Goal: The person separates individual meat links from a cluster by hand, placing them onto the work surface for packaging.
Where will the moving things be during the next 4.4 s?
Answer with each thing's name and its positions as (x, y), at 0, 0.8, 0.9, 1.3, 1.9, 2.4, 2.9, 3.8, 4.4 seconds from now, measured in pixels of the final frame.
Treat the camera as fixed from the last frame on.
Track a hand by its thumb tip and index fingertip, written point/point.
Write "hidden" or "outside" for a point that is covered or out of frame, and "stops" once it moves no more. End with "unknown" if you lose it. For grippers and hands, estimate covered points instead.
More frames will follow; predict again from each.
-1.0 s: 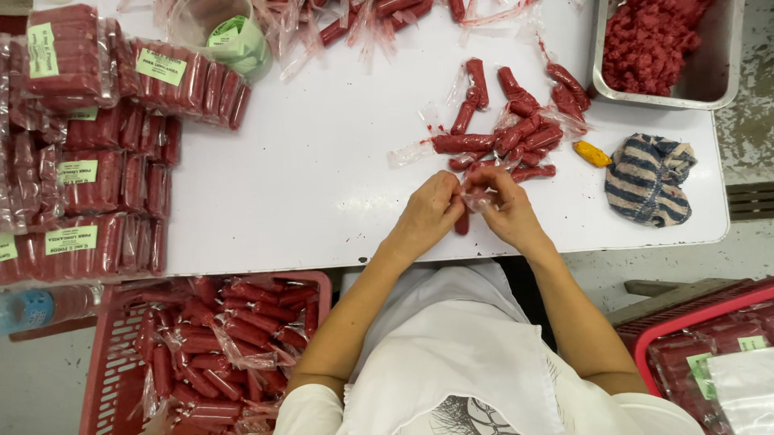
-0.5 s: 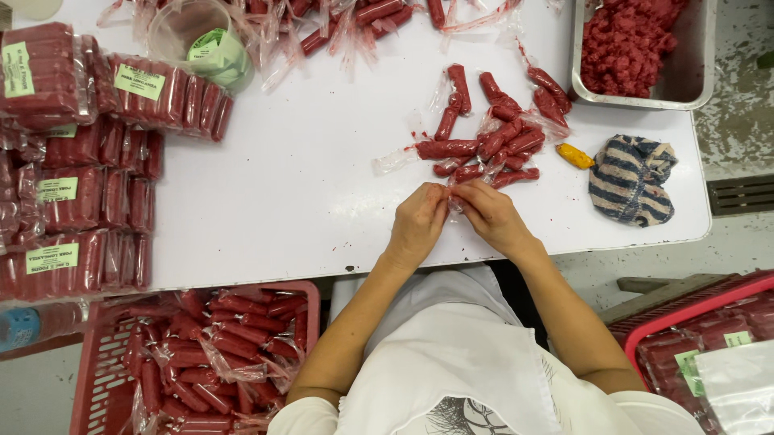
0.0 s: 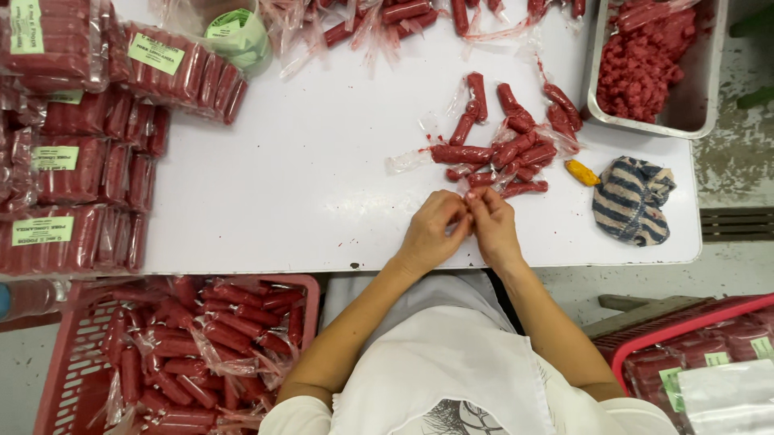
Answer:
red sausage link in plastic wrap: hidden hidden (514, 153) (510, 237) (438, 197) (534, 194) (455, 174) (493, 175) (510, 185)
small yellow cutter: (582, 173) (582, 173) (582, 173) (582, 173) (582, 173) (582, 173) (582, 173) (542, 193) (588, 157)
left hand: (469, 214)/(464, 215) (298, 243)/(281, 238) (378, 221)/(373, 202) (541, 202)/(544, 219) (439, 182)/(450, 183) (560, 154)/(543, 166) (454, 138)/(454, 151) (474, 140)/(480, 139) (502, 175)/(505, 172)
right hand: (473, 197)/(469, 199) (556, 144)/(557, 139) (536, 160)/(544, 154) (558, 166)/(562, 175) (449, 194)/(442, 172) (566, 167)/(589, 163) (620, 96)/(632, 96) (539, 205)/(538, 185) (532, 192)/(527, 170)

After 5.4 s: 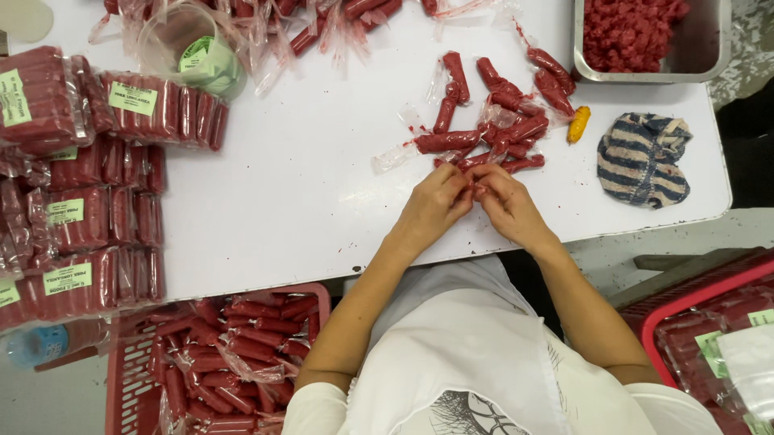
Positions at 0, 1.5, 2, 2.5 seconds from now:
red sausage link in plastic wrap: (522, 163) (515, 168) (425, 212) (470, 249)
left hand: (475, 192)/(469, 185) (432, 227)/(434, 223) (426, 227)/(420, 190) (485, 216)/(498, 228)
right hand: (479, 189)/(474, 192) (517, 179)/(516, 177) (467, 206)/(464, 201) (499, 164)/(498, 165)

